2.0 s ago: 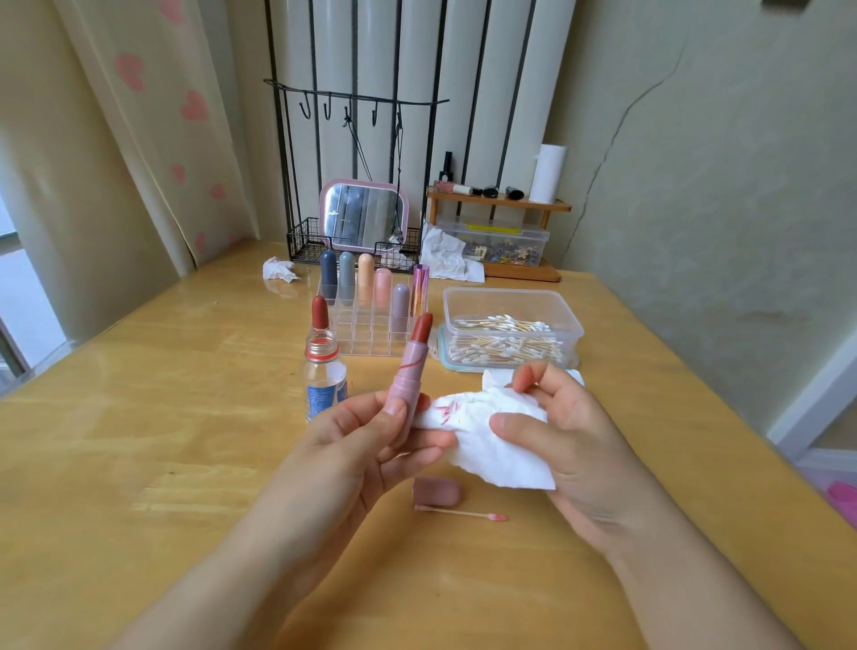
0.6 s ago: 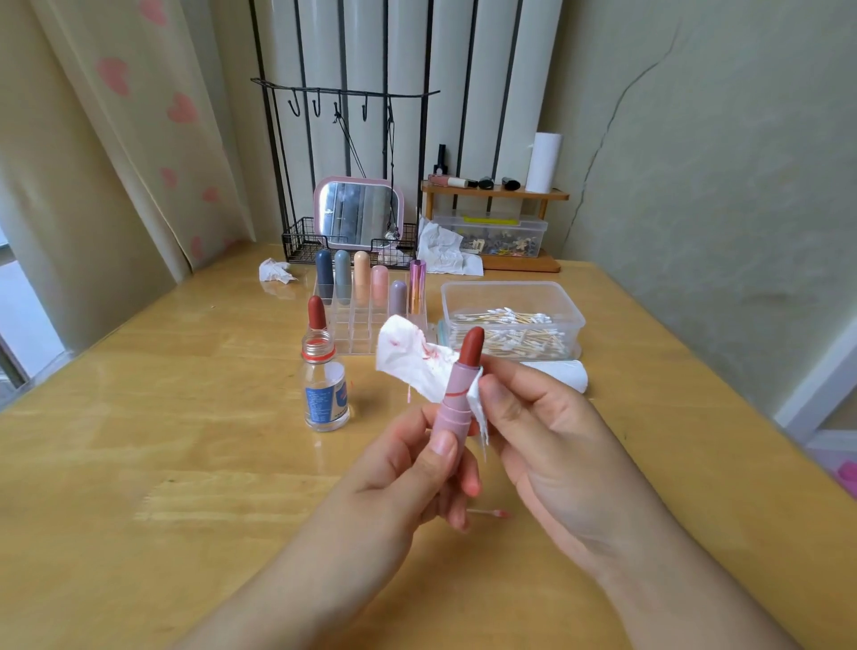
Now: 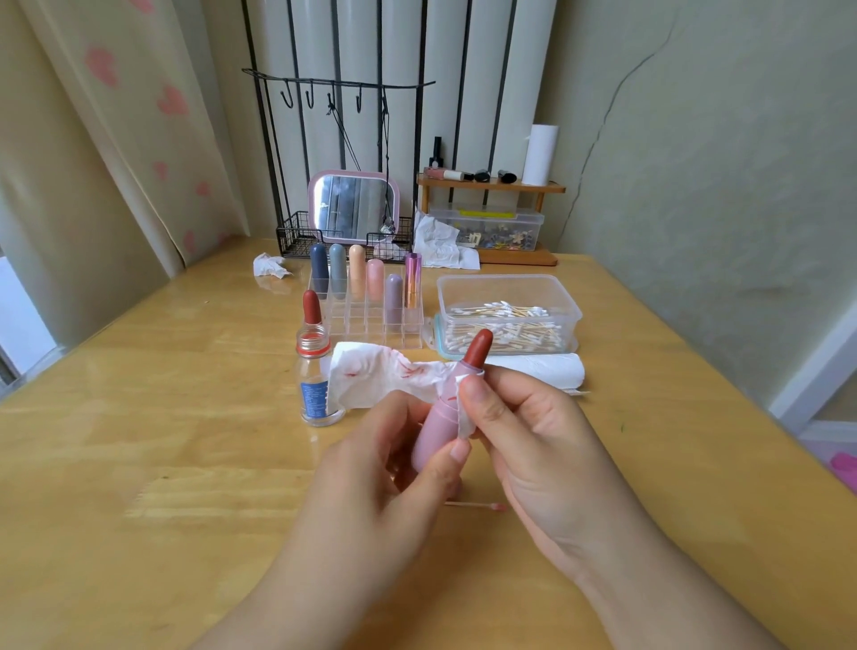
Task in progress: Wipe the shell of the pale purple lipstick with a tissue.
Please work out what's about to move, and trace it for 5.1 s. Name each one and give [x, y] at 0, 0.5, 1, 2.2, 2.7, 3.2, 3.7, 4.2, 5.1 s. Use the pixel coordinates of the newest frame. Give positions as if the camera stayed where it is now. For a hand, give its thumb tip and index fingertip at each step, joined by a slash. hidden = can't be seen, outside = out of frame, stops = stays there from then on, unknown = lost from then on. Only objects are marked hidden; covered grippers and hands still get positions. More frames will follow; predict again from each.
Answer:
pale purple lipstick: [449, 402] [457, 395] [460, 390] [464, 383] [464, 379] [467, 377] [447, 396] [404, 384] [384, 418]
lipstick-stained white tissue: [402, 377] [408, 378] [404, 374] [408, 369] [412, 365] [416, 364] [433, 395] [456, 425] [479, 419]
left hand: [477, 449]/[459, 444] [476, 447]/[471, 443] [478, 462]/[446, 438] [471, 421]/[452, 428] [442, 413]/[447, 426] [448, 420]/[444, 421] [451, 444]/[421, 426] [408, 414]/[416, 400] [387, 438]/[379, 423]
right hand: [449, 376]/[433, 407] [462, 369]/[450, 411] [467, 371]/[437, 414] [470, 376]/[443, 395] [474, 371]/[443, 399] [471, 371]/[443, 402] [454, 383]/[430, 405] [450, 393]/[452, 408] [472, 419]/[467, 435]

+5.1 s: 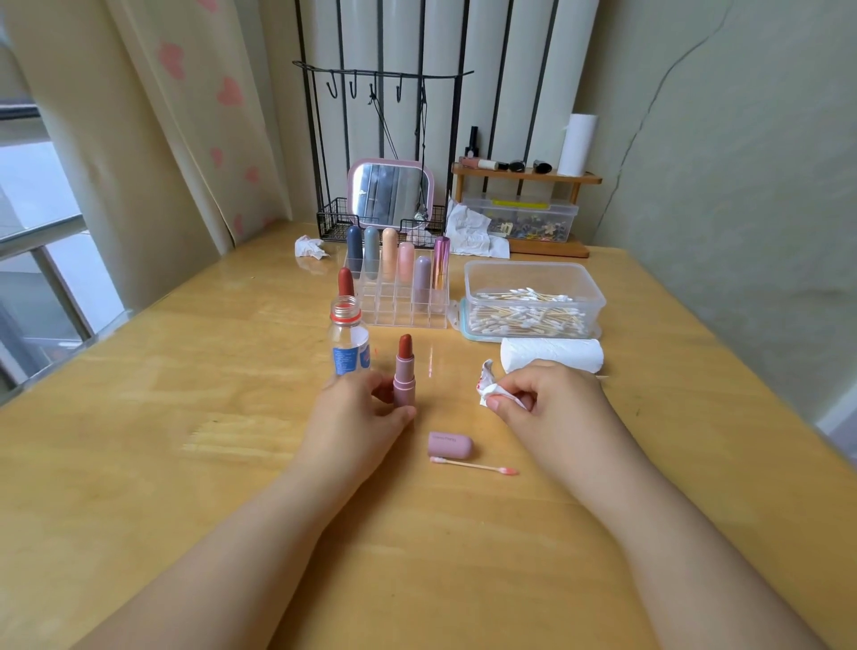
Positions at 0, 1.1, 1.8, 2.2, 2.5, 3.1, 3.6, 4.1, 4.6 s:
pale purple lipstick: [404, 379] [402, 341] stops
pale purple lipstick cap: [450, 446] [443, 388] [443, 372] [437, 370] [449, 378] [453, 391] [450, 400] [459, 395] [457, 392]
lipstick-stained white tissue: [493, 389] [503, 387] [474, 385] [462, 387] [450, 346] [480, 364] [471, 371] [474, 383] [478, 374]
left hand: [408, 404]/[401, 390] [447, 381]/[444, 378] [437, 357]/[483, 377] [444, 355]/[470, 375] [447, 378]/[472, 382] [448, 367]/[460, 389] [452, 374]/[460, 405] [453, 394]/[459, 399] [451, 398]/[457, 387]
right hand: [486, 389]/[481, 403] [499, 370]/[503, 397] [498, 357]/[486, 355] [461, 361]/[452, 365] [459, 378]/[452, 383] [455, 396]/[474, 399] [455, 400]/[471, 408] [471, 396]/[484, 402] [473, 390]/[491, 395]

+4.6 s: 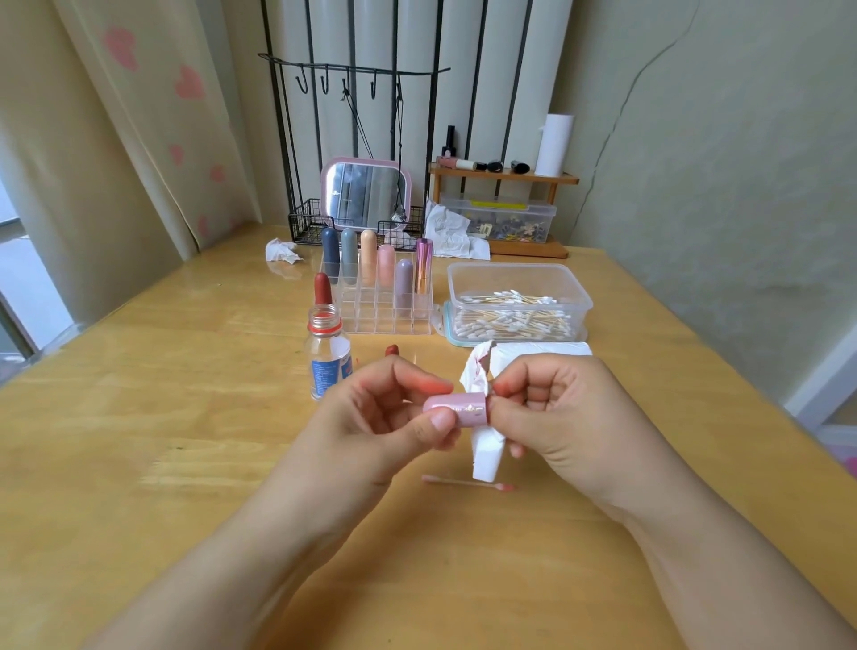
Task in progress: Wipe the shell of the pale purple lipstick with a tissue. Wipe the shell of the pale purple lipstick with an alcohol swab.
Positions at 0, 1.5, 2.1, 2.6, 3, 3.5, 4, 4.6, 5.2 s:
pale purple lipstick: [392, 351] [392, 351] [392, 351] [392, 351] [381, 384] [398, 322] [446, 345] [465, 352] [477, 355]
pale purple lipstick cap: [455, 410] [421, 424] [398, 454] [383, 380] stops
lipstick-stained white tissue: [485, 394] [463, 364] [455, 396] stops
pink-stained cotton swab: [466, 482] [466, 482] [455, 479] [463, 432] [470, 391] [518, 352] [520, 346] [519, 350] [536, 351]
left hand: [448, 417]/[455, 404] [436, 424]/[443, 408] [428, 427]/[407, 417] [400, 402]/[365, 402] [392, 393]/[391, 379] [424, 377]/[442, 384] [449, 403]/[457, 398] [456, 407]/[464, 407] [471, 408]/[467, 413]
right hand: [469, 404]/[490, 410] [506, 383]/[479, 370] [448, 475]/[452, 474] [479, 417]/[472, 408] [475, 400]/[468, 401] [492, 360]/[483, 347] [497, 360]/[492, 359] [495, 362]/[490, 362] [509, 360]/[510, 358]

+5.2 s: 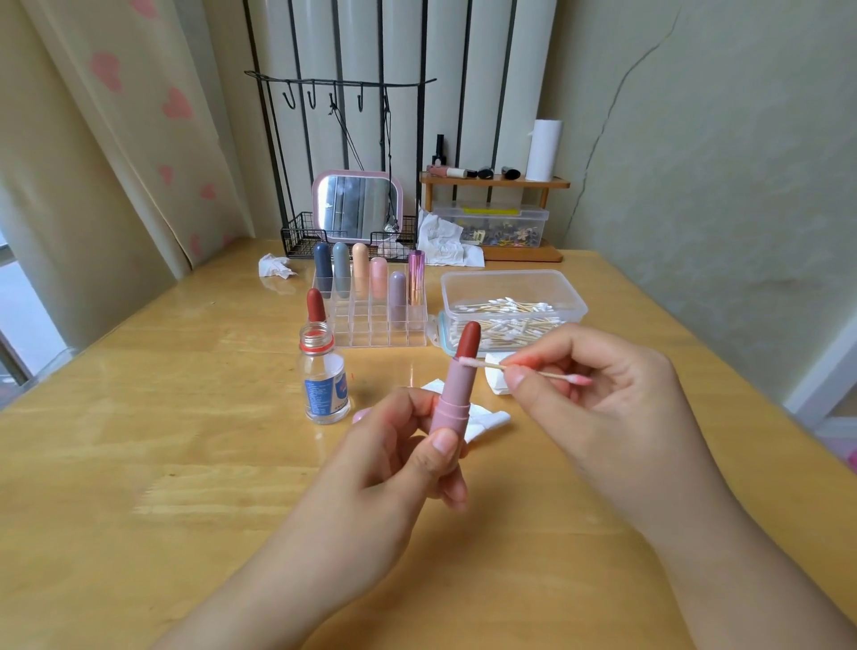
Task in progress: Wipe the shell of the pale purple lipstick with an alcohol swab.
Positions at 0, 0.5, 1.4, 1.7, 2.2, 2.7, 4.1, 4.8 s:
pink-stained cotton swab: [525, 371] [543, 369] [529, 371] [543, 366] [528, 368] [531, 369] [530, 372] [522, 369]
left hand: [463, 428]/[461, 432] [452, 432]/[466, 434] [468, 433]/[475, 443] [457, 431]/[480, 445] [455, 410]/[472, 423] [455, 432]/[450, 427] [461, 422]/[462, 444] [446, 412]/[490, 437]
right hand: [501, 377]/[502, 375] [522, 373]/[519, 373] [508, 375]/[508, 390] [520, 371]/[516, 382] [501, 366]/[508, 379] [508, 372]/[504, 374] [512, 374]/[506, 381] [504, 372]/[499, 380]

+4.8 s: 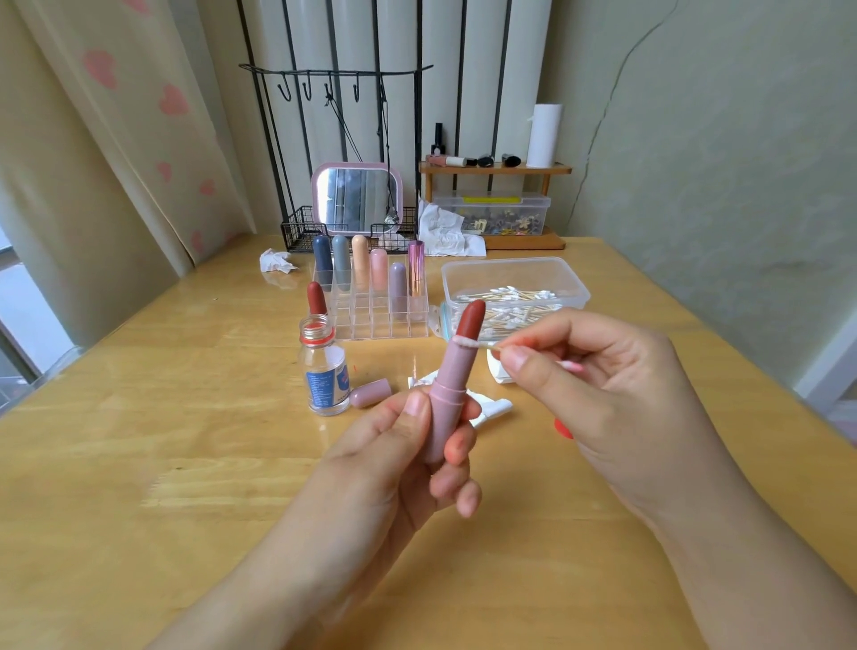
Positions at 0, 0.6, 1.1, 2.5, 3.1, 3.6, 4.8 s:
pale purple lipstick: [451, 381] [450, 387] [454, 385] [444, 379] [443, 377] [446, 378] [408, 370]
pink-stained cotton swab: [517, 352] [521, 355] [531, 354] [503, 383] [513, 359] [501, 389] [478, 392]
left hand: [444, 399]/[489, 423] [456, 412]/[475, 440] [448, 399]/[491, 415] [451, 402]/[472, 405] [437, 404]/[449, 427] [447, 406]/[451, 424] [438, 398]/[422, 389]
right hand: [502, 358]/[496, 366] [503, 358]/[501, 366] [515, 355]/[516, 367] [478, 387]/[484, 404] [489, 359]/[496, 378] [478, 383]/[486, 408] [459, 389]/[462, 406]

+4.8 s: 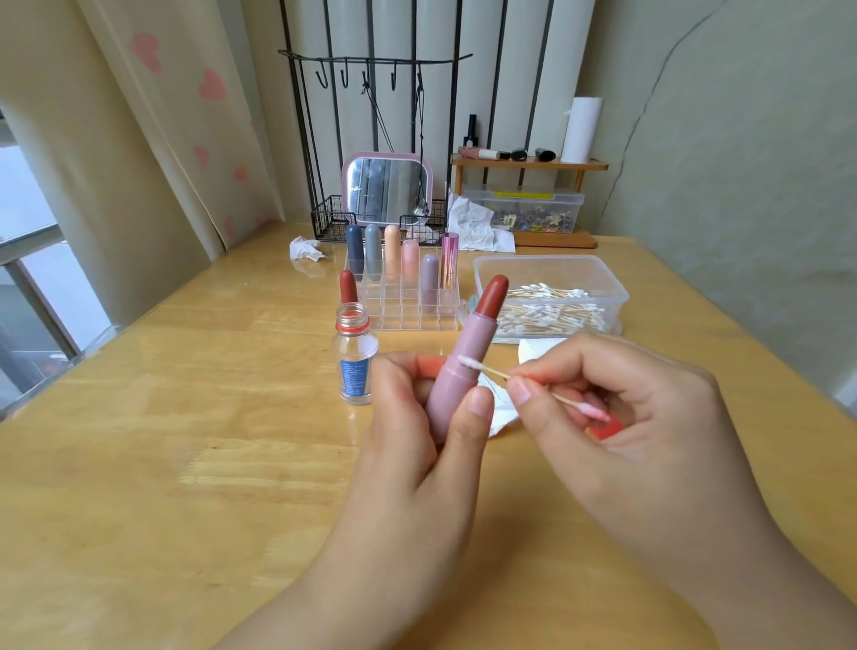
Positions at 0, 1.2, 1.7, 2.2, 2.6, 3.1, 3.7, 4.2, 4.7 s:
pale purple lipstick: [463, 362] [496, 361] [493, 367] [480, 354] [491, 348] [499, 350] [493, 347] [502, 347] [498, 359]
pink-stained cotton swab: [533, 389] [553, 387] [569, 366] [531, 386] [567, 371] [548, 373] [569, 371] [556, 372] [547, 374]
left hand: [493, 392]/[477, 382] [525, 423]/[479, 392] [507, 424]/[475, 402] [509, 406]/[466, 382] [512, 415]/[480, 366] [502, 408]/[492, 368] [491, 397]/[495, 366] [467, 386]/[530, 388] [496, 393]/[533, 376]
right hand: [514, 384]/[514, 402] [532, 374]/[542, 399] [548, 360]/[557, 386] [510, 381]/[514, 394] [538, 375]/[540, 382] [527, 376]/[521, 396] [543, 367]/[534, 384] [535, 374]/[539, 405] [523, 375]/[529, 403]

